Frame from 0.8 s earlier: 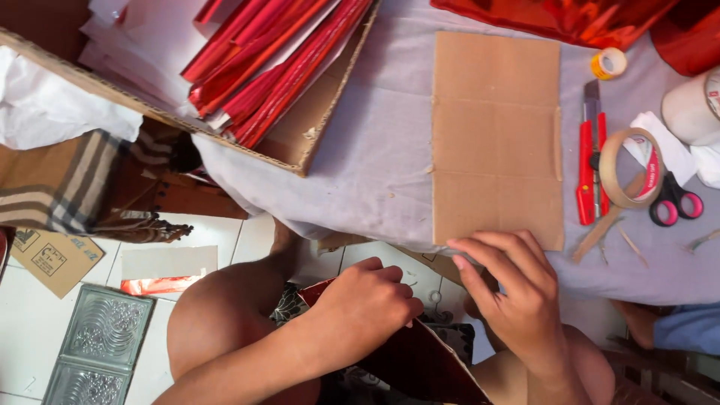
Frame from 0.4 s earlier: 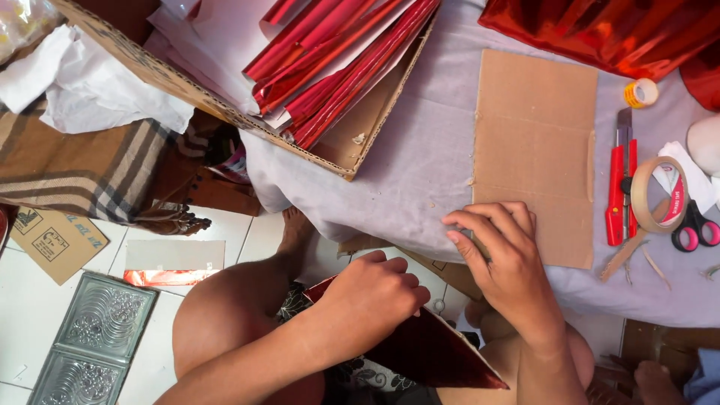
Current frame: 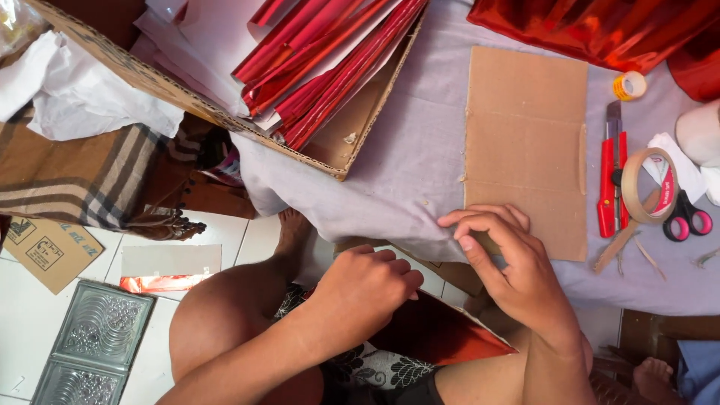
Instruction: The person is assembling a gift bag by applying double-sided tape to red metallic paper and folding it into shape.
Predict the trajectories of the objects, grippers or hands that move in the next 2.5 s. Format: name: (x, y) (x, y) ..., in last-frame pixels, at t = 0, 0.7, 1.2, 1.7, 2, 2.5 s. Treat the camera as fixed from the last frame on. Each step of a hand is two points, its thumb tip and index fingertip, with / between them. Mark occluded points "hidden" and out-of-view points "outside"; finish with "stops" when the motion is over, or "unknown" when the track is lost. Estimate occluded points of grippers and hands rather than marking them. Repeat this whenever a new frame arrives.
red metallic paper bag: (425, 331) (473, 352) (479, 356) (488, 340) (483, 344) (472, 360)
left hand: (407, 292)/(400, 284) (459, 307)/(435, 301) (469, 315)/(443, 308) (463, 326)/(464, 317) (467, 352)/(477, 341) (473, 377)/(490, 370)
right hand: (460, 245)/(459, 241) (504, 334)/(513, 321) (487, 317)/(502, 301) (501, 323)/(504, 312) (495, 348)/(499, 344) (475, 394)/(480, 360)

